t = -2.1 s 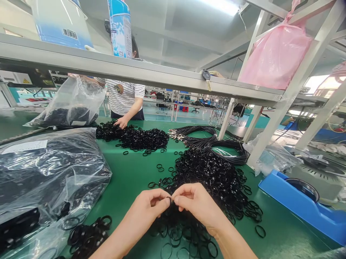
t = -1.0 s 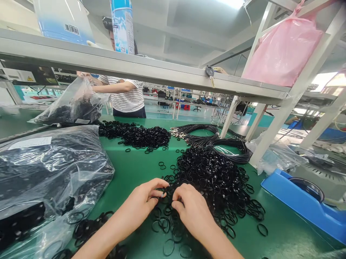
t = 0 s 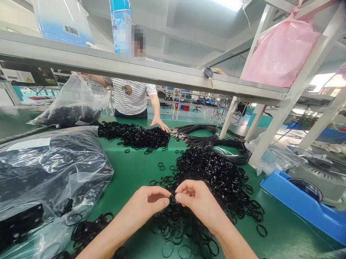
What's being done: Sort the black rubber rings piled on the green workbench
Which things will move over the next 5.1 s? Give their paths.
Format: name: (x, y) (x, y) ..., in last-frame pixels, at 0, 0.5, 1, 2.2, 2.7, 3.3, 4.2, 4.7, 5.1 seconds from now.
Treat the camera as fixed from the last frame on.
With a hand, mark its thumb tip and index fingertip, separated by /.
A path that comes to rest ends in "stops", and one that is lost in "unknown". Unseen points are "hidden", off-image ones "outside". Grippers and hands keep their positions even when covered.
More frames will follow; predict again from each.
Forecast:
small bunch of black rubber rings: hidden hidden hidden hidden hidden hidden (162, 203) (152, 191) (154, 199)
left hand: (170, 199)/(175, 202) (171, 200)/(174, 208) (171, 202)/(173, 208) (168, 201)/(169, 209) (166, 201)/(167, 208) (160, 199)/(167, 191) (164, 199)/(170, 200) (162, 184)/(161, 196) (167, 189)/(167, 189)
right hand: (178, 197)/(176, 197) (175, 199)/(174, 201) (175, 203)/(173, 204) (175, 200)/(173, 198) (177, 200)/(174, 206) (183, 194)/(183, 201) (167, 202)/(164, 196) (174, 191)/(172, 189) (174, 193)/(171, 188)

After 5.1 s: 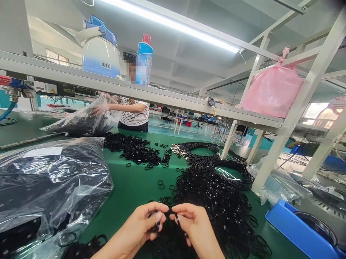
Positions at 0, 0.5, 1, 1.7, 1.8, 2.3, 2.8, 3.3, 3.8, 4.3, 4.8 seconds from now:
small bunch of black rubber rings: (155, 222) (169, 225) (171, 222) (165, 221) (159, 219) hidden hidden hidden hidden hidden hidden
small bunch of black rubber rings: hidden hidden hidden hidden hidden (168, 227) (171, 219) (162, 220) (169, 222) (169, 220) (160, 217)
left hand: (169, 211)/(168, 212) (174, 218)/(174, 219) (176, 219)/(172, 226) (171, 208)/(163, 227) (168, 206)/(162, 226) (171, 211)/(174, 218) (169, 222)/(169, 218) (172, 213)/(166, 220) (174, 218)/(170, 221) (175, 219)/(171, 222) (166, 211)/(165, 217)
right hand: (175, 217)/(172, 211) (170, 223)/(170, 216) (174, 223)/(174, 212) (175, 223)/(175, 227) (180, 215)/(180, 221) (173, 227)/(167, 229) (181, 219)/(174, 213) (187, 208)/(185, 205) (180, 218)/(171, 213) (180, 217)/(175, 213) (182, 210)/(182, 210)

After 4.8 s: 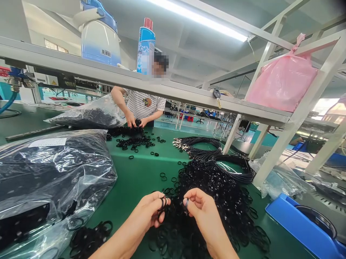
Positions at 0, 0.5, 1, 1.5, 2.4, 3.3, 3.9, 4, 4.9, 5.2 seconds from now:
small bunch of black rubber rings: (163, 206) (166, 207) (166, 210) (170, 212) hidden hidden hidden hidden hidden hidden
left hand: (169, 201)/(167, 207) (173, 205)/(170, 210) (170, 208)/(170, 212) (168, 212)/(170, 218) (162, 221)/(178, 207) (147, 185)/(158, 186) (116, 177)/(132, 178) (112, 180)/(129, 181) (170, 193)/(178, 206) (173, 200)/(171, 210)
right hand: (184, 200)/(184, 200) (186, 199)/(183, 198) (183, 208)/(174, 202) (179, 213)/(169, 210) (204, 206)/(188, 201) (169, 245)/(166, 252) outside unknown

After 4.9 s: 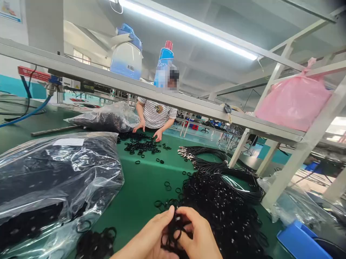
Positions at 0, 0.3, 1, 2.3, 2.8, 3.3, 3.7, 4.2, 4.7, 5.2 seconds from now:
handful of black rubber rings: (174, 232) (172, 233) (175, 229) (169, 239) hidden hidden hidden hidden hidden hidden
left hand: (178, 204)/(185, 219) (180, 212)/(178, 223) (185, 222)/(183, 218) (177, 204)/(178, 206) (181, 230)/(179, 229) (181, 220)/(179, 232) (182, 223)/(179, 233) (178, 223)/(176, 234) (155, 220)/(159, 221) (161, 202)/(161, 209)
right hand: (179, 235)/(172, 218) (186, 224)/(179, 224) (198, 214)/(193, 212) (186, 233)/(180, 234) (190, 220)/(186, 219) (187, 217)/(183, 227) (184, 220)/(184, 232) (182, 220)/(184, 233) (189, 220)/(195, 234) (171, 245)/(165, 248)

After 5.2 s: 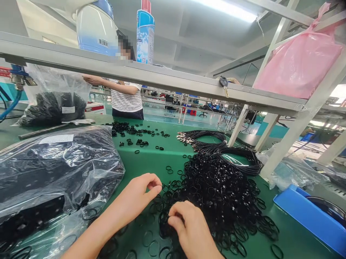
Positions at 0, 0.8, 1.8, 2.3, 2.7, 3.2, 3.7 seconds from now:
handful of black rubber rings: hidden hidden hidden (157, 202) (171, 199) (170, 198) (168, 194)
left hand: (160, 185)/(161, 191) (167, 208)/(172, 203) (134, 168)/(140, 169) (154, 172)/(158, 169) (171, 185)/(170, 189) unknown
right hand: (175, 220)/(169, 223) (185, 200)/(184, 203) (130, 230)/(121, 214) (161, 205)/(155, 202) (181, 195)/(173, 187) (180, 194)/(170, 187) (183, 187)/(174, 188)

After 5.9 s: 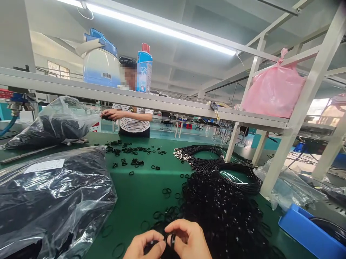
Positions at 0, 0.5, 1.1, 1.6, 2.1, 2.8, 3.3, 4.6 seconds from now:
handful of black rubber rings: (161, 246) (161, 247) (158, 250) (160, 250) (147, 249) outside (161, 239) outside
right hand: (169, 237)/(165, 232) (166, 248)/(168, 232) (178, 243)/(169, 239) (171, 241)/(168, 244) (192, 226)/(184, 230) (169, 244)/(164, 254) (175, 235)/(172, 231) outside/(158, 257)

